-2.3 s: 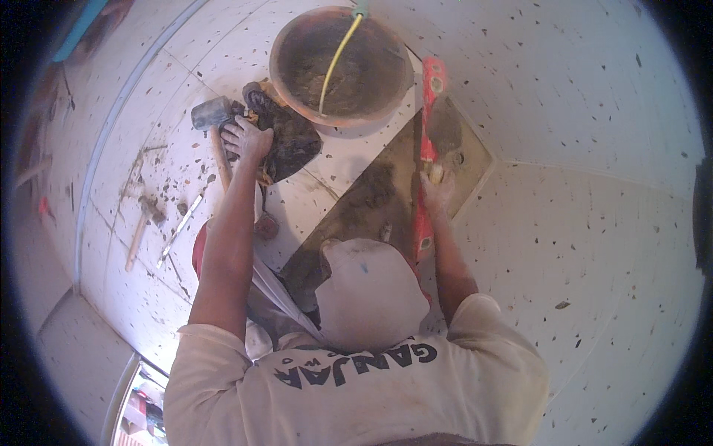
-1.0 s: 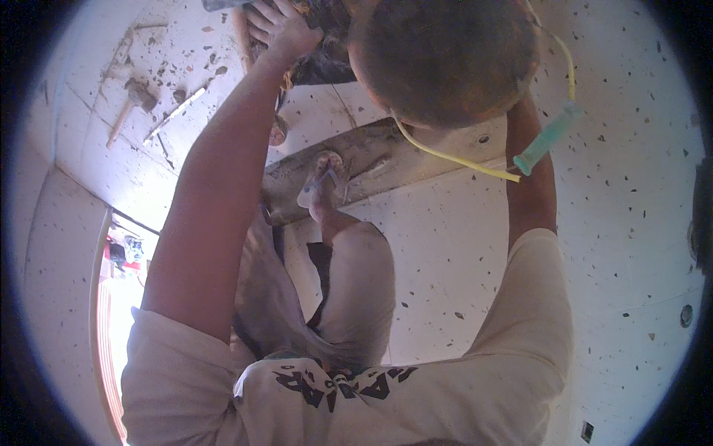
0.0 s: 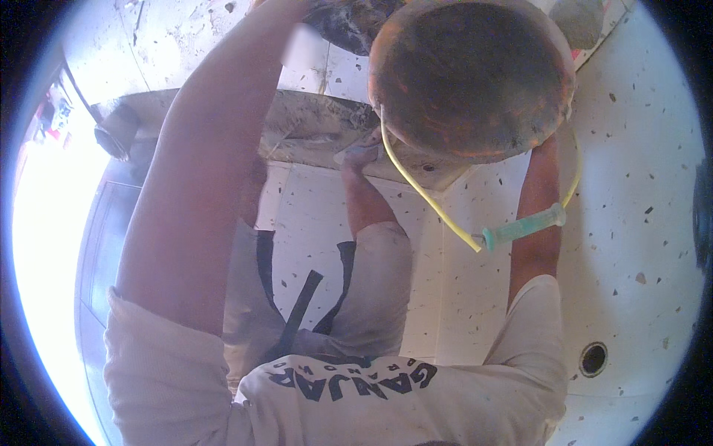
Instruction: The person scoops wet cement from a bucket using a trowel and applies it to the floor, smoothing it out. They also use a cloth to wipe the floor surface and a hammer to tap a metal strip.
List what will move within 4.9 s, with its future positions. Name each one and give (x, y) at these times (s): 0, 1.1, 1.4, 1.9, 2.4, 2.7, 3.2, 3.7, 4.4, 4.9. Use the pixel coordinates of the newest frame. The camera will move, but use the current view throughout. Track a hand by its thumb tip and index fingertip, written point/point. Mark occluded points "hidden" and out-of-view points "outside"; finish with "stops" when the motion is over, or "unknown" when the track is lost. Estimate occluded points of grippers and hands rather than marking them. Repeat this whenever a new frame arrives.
steel trowel with wooden handle: (577, 25) (590, 25) (584, 10) (590, 7) (639, 63) hidden (674, 240) (312, 109) hidden hidden
red spirit level: (575, 55) outside outside (551, 97) (544, 115) stops
left hand: outside outside outside (296, 14)/(248, 0) (253, 40)/(232, 26) (272, 36)/(241, 24) (234, 97)/(208, 90) (182, 174)/(158, 165) (188, 175)/(174, 165) (193, 193)/(183, 181)
right hand: (540, 78)/(555, 83) (553, 73)/(571, 75) (546, 65)/(566, 66) (550, 43)/(569, 44) (596, 90)/(619, 94) (614, 101)/(634, 95) (562, 223)/(610, 209) (369, 155)/(376, 126) (429, 147)/(420, 132) (413, 145)/(404, 132)

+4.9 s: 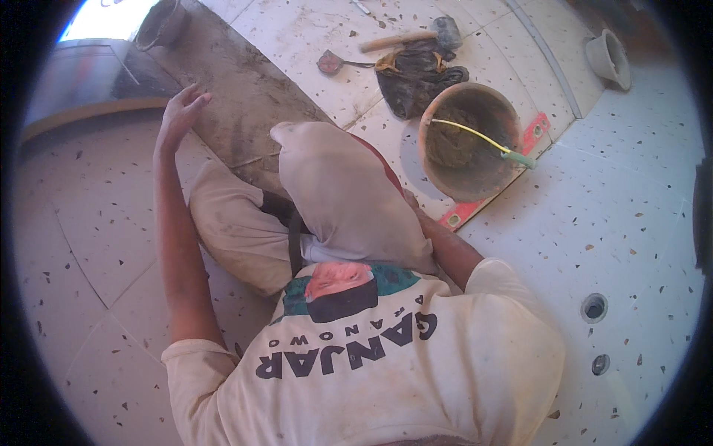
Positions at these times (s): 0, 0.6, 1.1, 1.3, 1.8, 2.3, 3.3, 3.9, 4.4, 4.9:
steel trowel with wooden handle: hidden hidden (288, 151) (292, 138) (275, 43) (167, 15) outside (213, 2) (233, 12) (237, 28)
left hand: (206, 95)/(196, 87) (274, 157)/(260, 144) (296, 166)/(295, 147) (294, 162)/(294, 148) (283, 150)/(277, 140) (263, 108)/(225, 112) unknown
right hand: (382, 212)/(376, 201) (362, 193)/(355, 179) (302, 152)/(292, 134) (311, 150)/(304, 129) (300, 53)/(307, 44) (182, 22)/(190, 11) (240, 1)/outside (222, 0)/outside (245, 15)/(253, 3) (258, 27)/(266, 12)

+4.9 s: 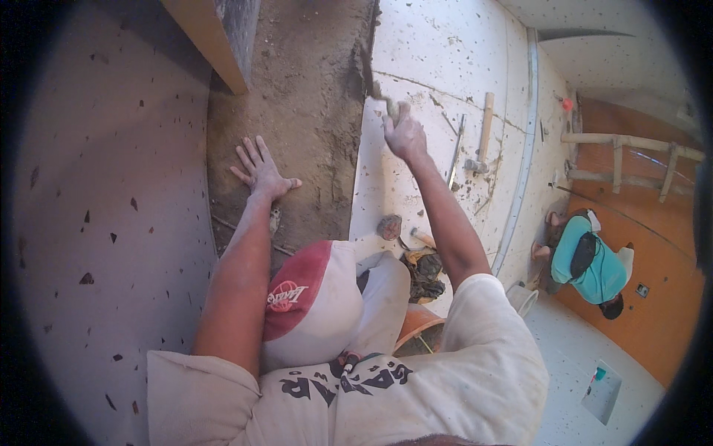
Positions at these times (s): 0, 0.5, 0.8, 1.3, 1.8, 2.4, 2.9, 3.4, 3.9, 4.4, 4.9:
steel trowel with wooden handle: (369, 80) (380, 29) (354, 56) (374, 70) (367, 139) (370, 124) (374, 76) (366, 144) (360, 166) (323, 187) (338, 147)
right hand: (387, 118)/(404, 109) (387, 47)/(402, 47) (373, 77)/(386, 71) (384, 96)/(401, 90) (371, 171)/(387, 161) (375, 164)/(393, 156) (381, 100)/(399, 97) (370, 179)/(385, 171) (359, 208)/(380, 199) (330, 227)/(345, 223) (328, 176)/(346, 177)

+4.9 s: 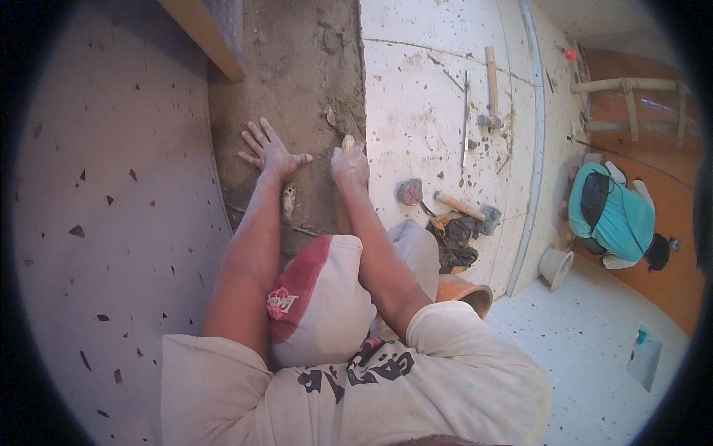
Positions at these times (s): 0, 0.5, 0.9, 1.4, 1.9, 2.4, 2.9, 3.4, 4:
steel trowel with wooden handle: (343, 120) (338, 102) (349, 62) outside (337, 73) (340, 170) (345, 137) (315, 122) (335, 51)
right hand: (338, 150)/(357, 149) (335, 139)/(352, 138) (345, 101)/(366, 95) outside (358, 125)/(364, 125) (349, 209)/(364, 202) (343, 178)/(359, 172) (326, 161)/(340, 153) (330, 79)/(346, 81)

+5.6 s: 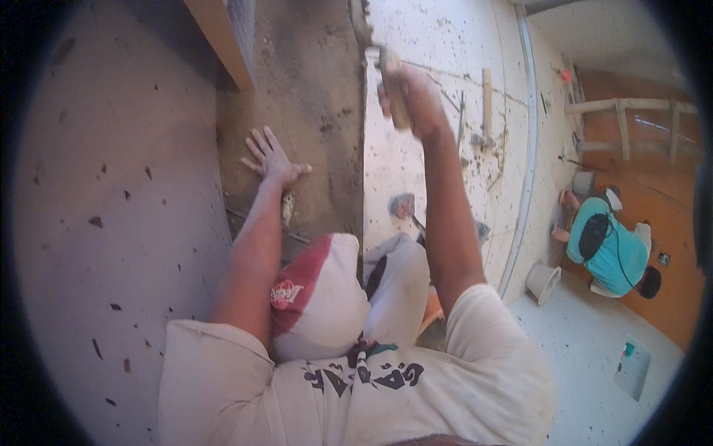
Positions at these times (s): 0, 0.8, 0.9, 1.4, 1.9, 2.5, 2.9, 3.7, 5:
steel trowel with wooden handle: (365, 36) (383, 180) (373, 169) (355, 171) (349, 233) (358, 261) (376, 210) (369, 201) (367, 284)
right hand: (392, 69)/(380, 72) (367, 220)/(386, 210) (358, 209)/(378, 199) (344, 206)/(358, 199) (336, 257)/(349, 251) (337, 287)/(352, 281) (366, 245)/(381, 236) (386, 225)/(391, 221) (392, 306)/(394, 296)

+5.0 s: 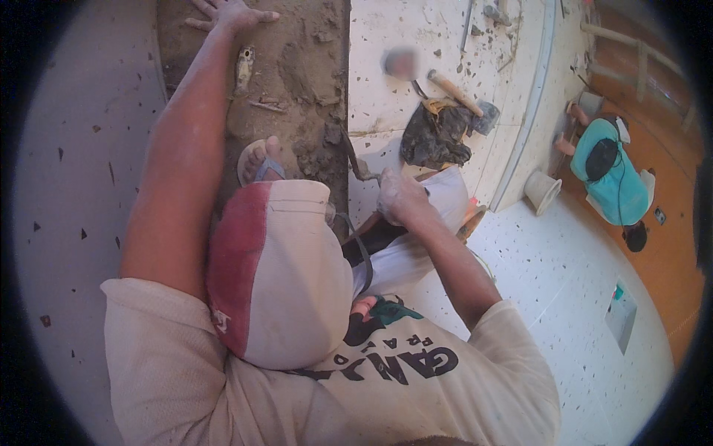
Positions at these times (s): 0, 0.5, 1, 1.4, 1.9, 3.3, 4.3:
steel trowel with wooden handle: (355, 162) (347, 189) (349, 155) (333, 150) (325, 137) (317, 72) outside
left hand: (274, 14)/outside (276, 14)/outside (276, 13)/outside (275, 14)/outside (273, 11)/outside (271, 19)/outside outside
right hand: (388, 191)/(391, 178) (390, 202)/(390, 188) (395, 151)/(391, 144) (378, 167)/(380, 156) (346, 161)/(360, 150) (318, 108)/(332, 100) (333, 17)/(345, 10)

